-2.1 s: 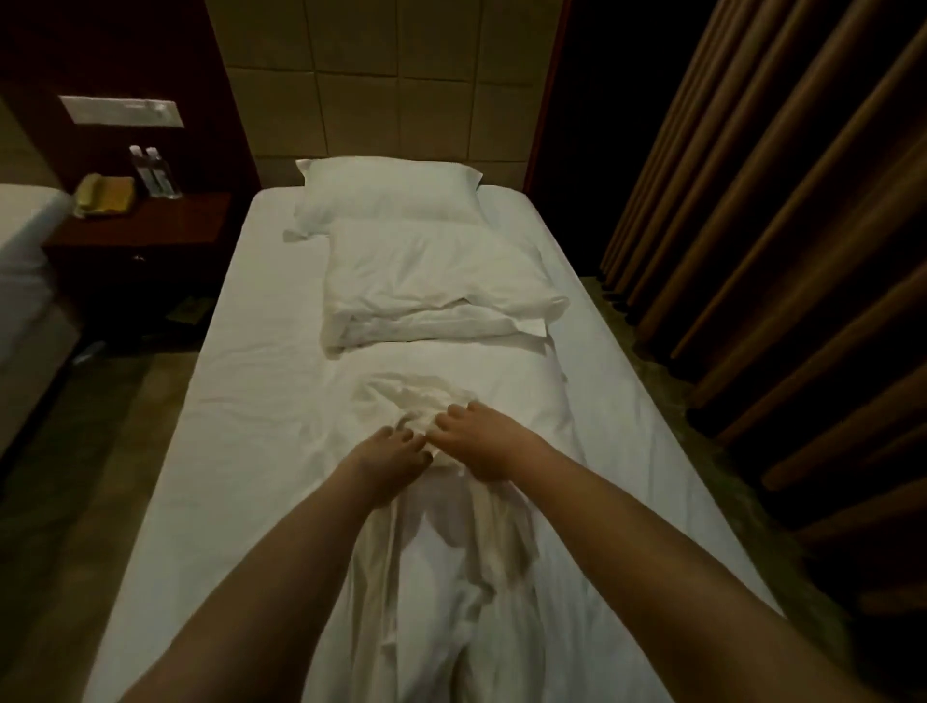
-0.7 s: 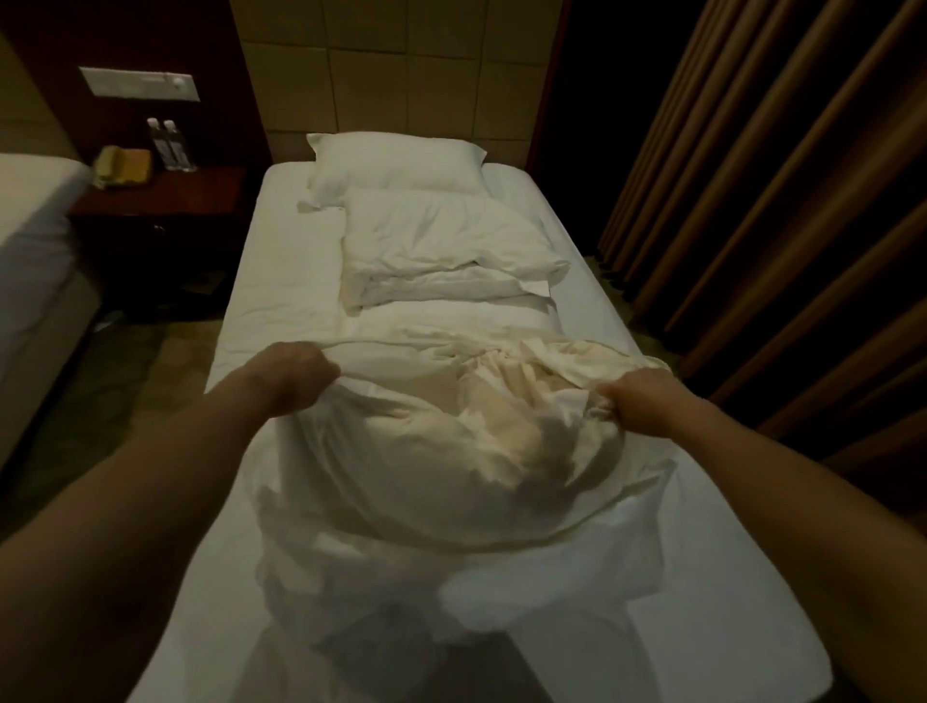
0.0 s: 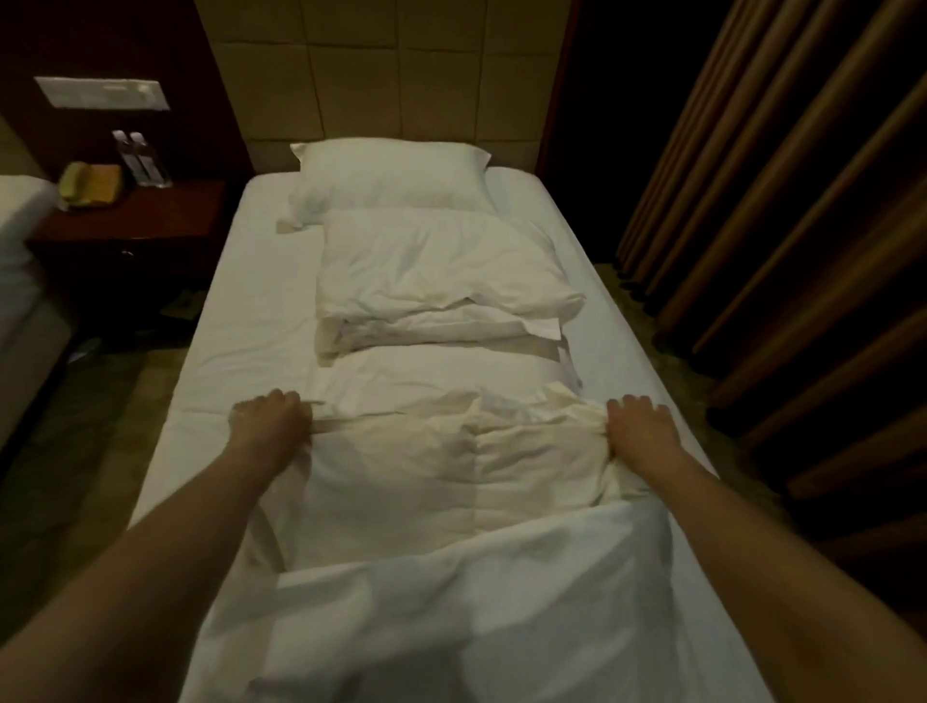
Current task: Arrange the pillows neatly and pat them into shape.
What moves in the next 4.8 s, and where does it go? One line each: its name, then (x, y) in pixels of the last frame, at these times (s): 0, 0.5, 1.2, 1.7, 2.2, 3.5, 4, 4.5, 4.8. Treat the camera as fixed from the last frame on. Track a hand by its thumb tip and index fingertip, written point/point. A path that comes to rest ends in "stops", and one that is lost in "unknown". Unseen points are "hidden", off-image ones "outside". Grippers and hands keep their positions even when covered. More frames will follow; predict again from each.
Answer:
white duvet: (452, 442) (453, 461) (454, 487) (455, 436) (448, 408) (440, 392) (441, 387) (443, 376) (462, 371)
left hand: (295, 418)/(297, 407) (414, 514)/(415, 496) (283, 540)/(295, 501) (311, 406)/(303, 389) (327, 351)/(288, 346) (315, 393)/(289, 376) (314, 364)/(289, 370) (315, 285)/(289, 284) (445, 402)/(430, 393)
right hand: (615, 424)/(612, 409) (488, 529)/(499, 507) (553, 506)/(555, 472) (600, 429)/(610, 409) (561, 361)/(595, 357) (541, 361)/(564, 359) (524, 368)/(551, 374) (544, 305)/(562, 323) (521, 358)/(541, 375)

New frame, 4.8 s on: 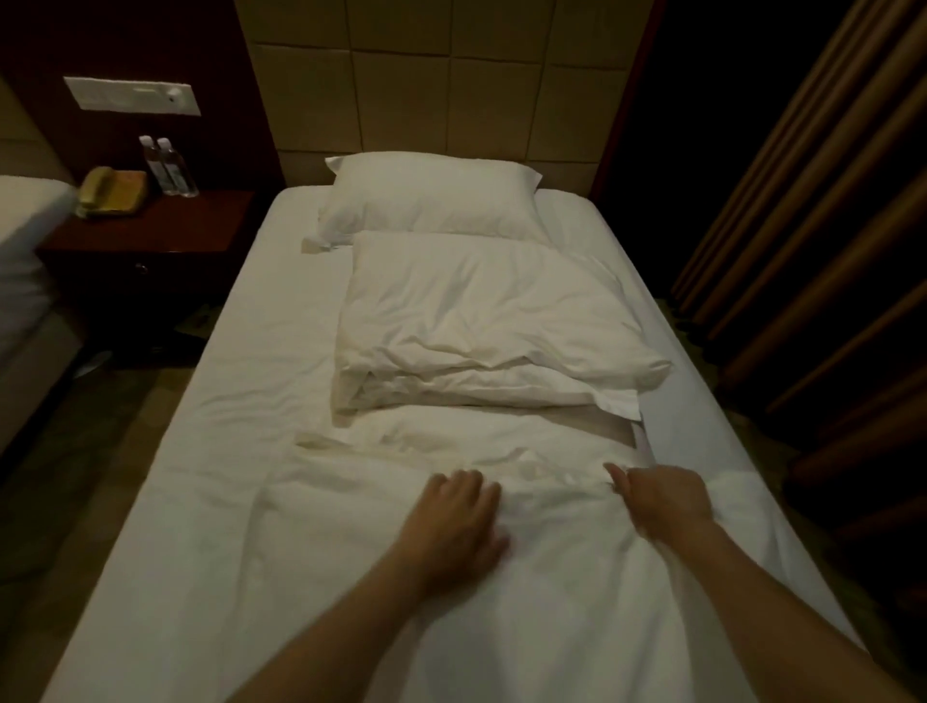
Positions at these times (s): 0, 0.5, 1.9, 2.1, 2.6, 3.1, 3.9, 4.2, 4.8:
white duvet: (514, 457) (512, 464) (507, 485) (507, 492) (496, 473) (522, 469) stops
left hand: (503, 535)/(478, 509) (489, 433)/(448, 434) (512, 541)/(509, 482) (512, 543)/(508, 487) (497, 545)/(484, 499) (408, 607)/(386, 533) outside unknown
right hand: (605, 462)/(628, 482) (578, 430)/(617, 444) (561, 518)/(572, 478) (551, 515)/(564, 493) (523, 546)/(533, 521) (560, 658)/(562, 590) outside unknown

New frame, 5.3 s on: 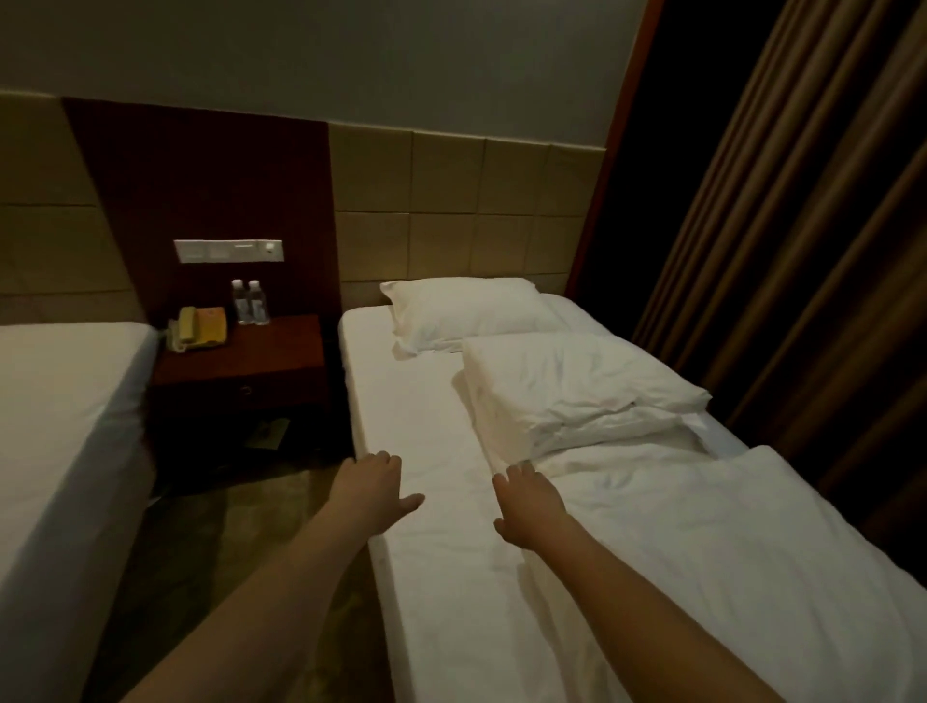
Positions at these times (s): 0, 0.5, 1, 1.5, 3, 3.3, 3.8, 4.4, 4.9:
white duvet: (645, 478) (645, 478) (645, 478) (645, 478) (619, 422) (626, 460) (613, 479) (634, 512) (633, 555)
left hand: (423, 490)/(394, 470) (435, 373)/(421, 362) (470, 323)/(468, 318) (539, 330)/(525, 317) (532, 344)/(533, 347) (545, 368)/(545, 372) (536, 391)/(539, 396) (559, 474)/(559, 469) (651, 623)/(644, 632)
right hand: (496, 510)/(501, 482) (487, 405)/(499, 393) (523, 345)/(533, 338) (556, 326)/(551, 321) (559, 340)/(561, 342) (583, 367)/(583, 366) (588, 393)/(586, 388) (619, 487)/(611, 467) (729, 642)/(716, 618)

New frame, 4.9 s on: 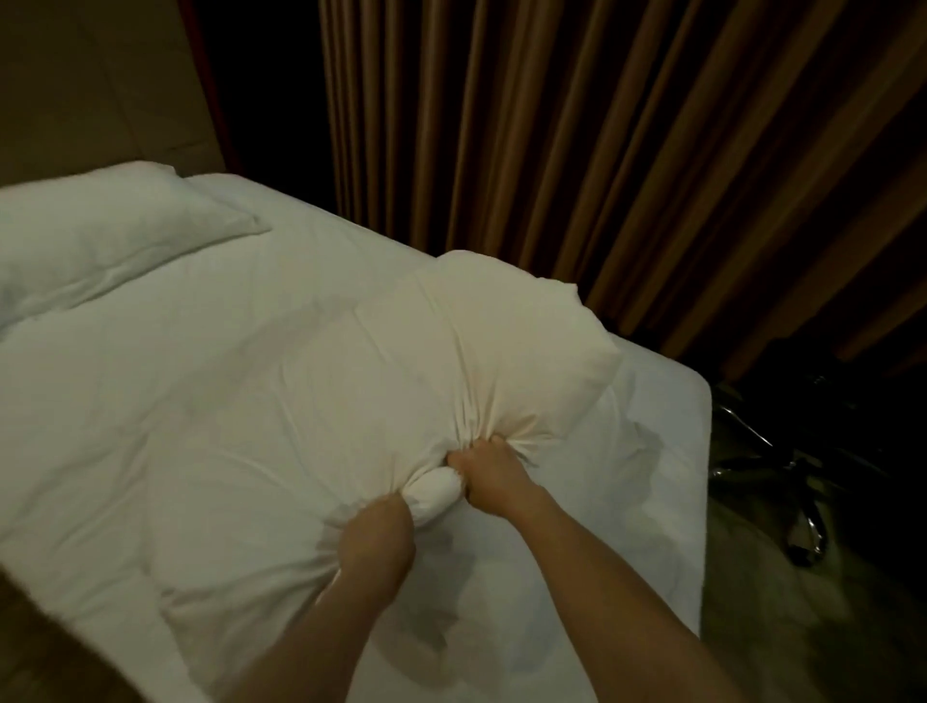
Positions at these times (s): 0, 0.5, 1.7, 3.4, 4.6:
white duvet: (391, 428) (429, 432) (496, 374) (485, 382) (537, 394)
left hand: (392, 519)/(390, 531) (433, 506)/(427, 497) (511, 445)/(488, 433) (497, 508)/(473, 501) (584, 531)/(523, 523)
right hand: (466, 477)/(452, 461) (498, 470)/(480, 461) (588, 414)/(536, 373) (600, 381)/(583, 373) (643, 389)/(608, 366)

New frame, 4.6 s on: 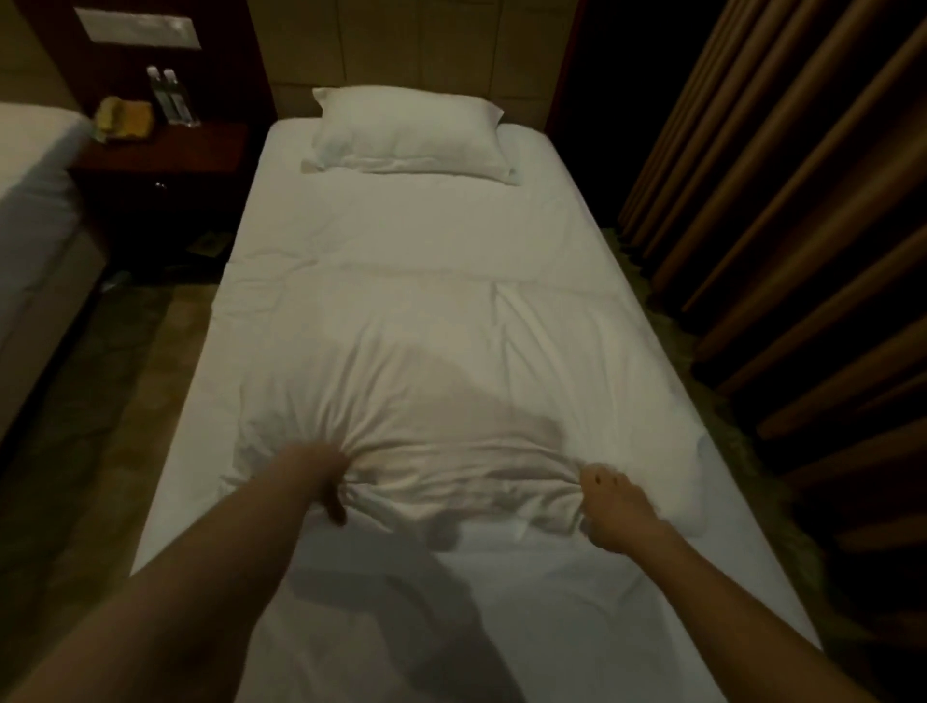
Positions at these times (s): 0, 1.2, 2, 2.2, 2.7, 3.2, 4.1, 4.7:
white duvet: (456, 406) (452, 406) (455, 431) (453, 437) (458, 425) (458, 425) (461, 403) (386, 420)
left hand: (345, 517)/(334, 469) (471, 438)/(451, 397) (387, 457)/(358, 414) (374, 463)/(345, 422) (322, 466)/(297, 429) (417, 587)/(408, 466) (417, 497)/(418, 508) (248, 462)/(269, 410)
right hand: (586, 517)/(582, 466) (482, 438)/(493, 410) (544, 442)/(561, 416) (555, 450)/(581, 429) (592, 463)/(636, 436) (504, 549)/(523, 461) (493, 510)/(486, 499) (410, 443)/(400, 387)

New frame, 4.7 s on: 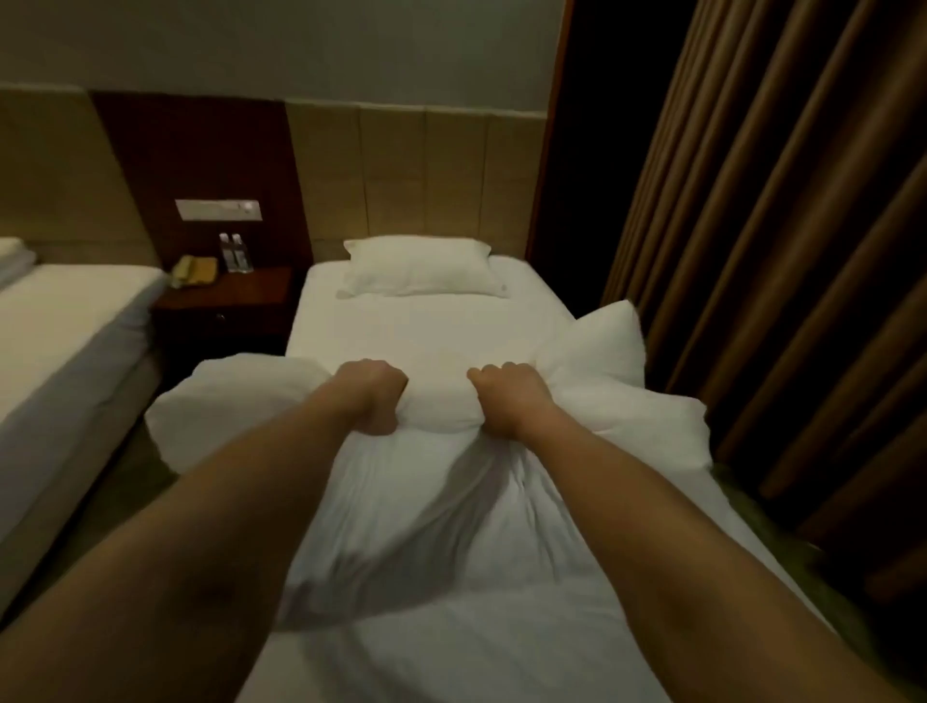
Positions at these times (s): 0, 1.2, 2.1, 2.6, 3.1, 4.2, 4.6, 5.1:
white duvet: (442, 442) (365, 435) (423, 341) (423, 341) (423, 341) (440, 303) (433, 313) (410, 299)
left hand: (391, 414)/(396, 391) (196, 348)/(212, 339) (301, 221)/(299, 217) (364, 235)/(373, 234) (445, 265)/(465, 252) (469, 311)/(490, 296) (457, 318)/(476, 307) (425, 301)/(442, 290)
right hand: (483, 404)/(472, 375) (273, 360)/(285, 346) (349, 220)/(353, 219) (395, 235)/(399, 234) (456, 260)/(468, 258) (484, 307)/(500, 319) (481, 322)/(491, 329) (475, 324)/(497, 332)

